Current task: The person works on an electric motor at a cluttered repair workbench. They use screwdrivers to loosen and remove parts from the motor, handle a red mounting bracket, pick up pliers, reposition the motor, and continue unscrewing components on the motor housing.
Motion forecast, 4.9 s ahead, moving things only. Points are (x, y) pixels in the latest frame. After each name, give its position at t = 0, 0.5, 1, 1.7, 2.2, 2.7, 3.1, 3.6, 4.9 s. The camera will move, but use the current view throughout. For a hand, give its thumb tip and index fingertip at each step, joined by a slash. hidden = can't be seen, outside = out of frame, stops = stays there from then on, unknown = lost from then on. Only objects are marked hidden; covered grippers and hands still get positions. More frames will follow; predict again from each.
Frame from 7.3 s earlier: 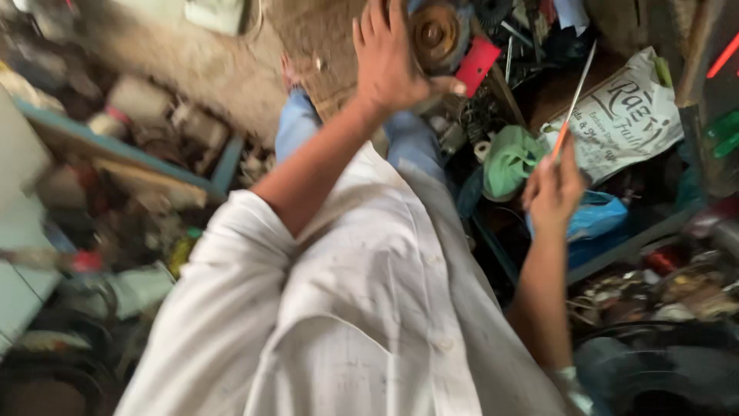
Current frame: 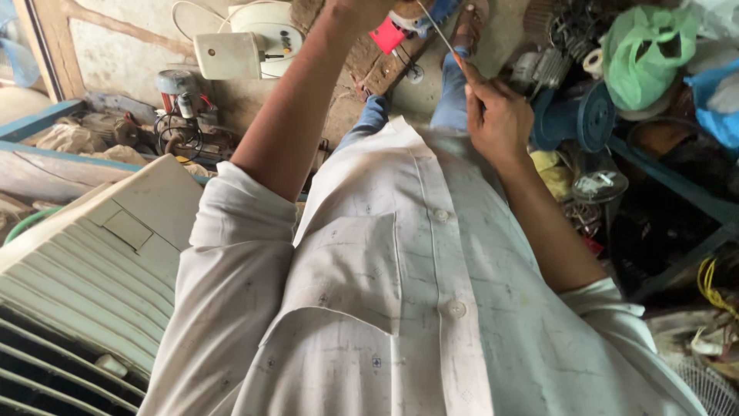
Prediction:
orange and blue screwdriver: (460, 61) (449, 53) (441, 51) (503, 23) outside outside outside outside hidden
right hand: (467, 84)/(461, 54) (457, 73)/(452, 47) (446, 74)/(441, 40) (471, 62)/(475, 49) outside unknown

